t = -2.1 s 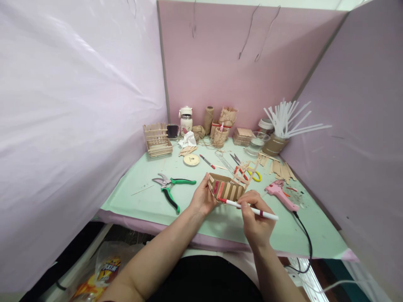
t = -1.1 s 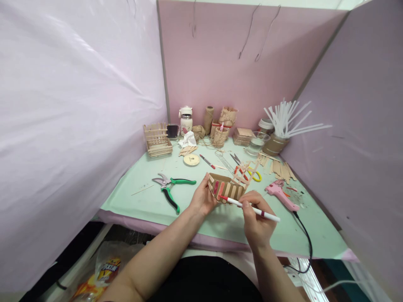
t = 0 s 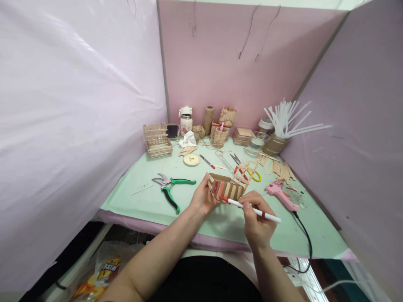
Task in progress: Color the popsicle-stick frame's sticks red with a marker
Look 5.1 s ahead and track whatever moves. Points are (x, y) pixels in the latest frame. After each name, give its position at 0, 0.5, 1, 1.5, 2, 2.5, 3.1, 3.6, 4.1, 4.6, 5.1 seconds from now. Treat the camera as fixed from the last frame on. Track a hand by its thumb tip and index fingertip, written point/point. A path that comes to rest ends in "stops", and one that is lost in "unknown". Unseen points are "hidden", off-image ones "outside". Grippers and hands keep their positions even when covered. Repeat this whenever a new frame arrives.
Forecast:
right hand: (245, 200)/(242, 207) (244, 199)/(241, 207) (244, 199)/(240, 207) (246, 197)/(241, 200) (245, 198)/(241, 202) (246, 196)/(241, 199) (248, 196)/(243, 198) (248, 196)/(243, 197) (247, 197)/(242, 201) stops

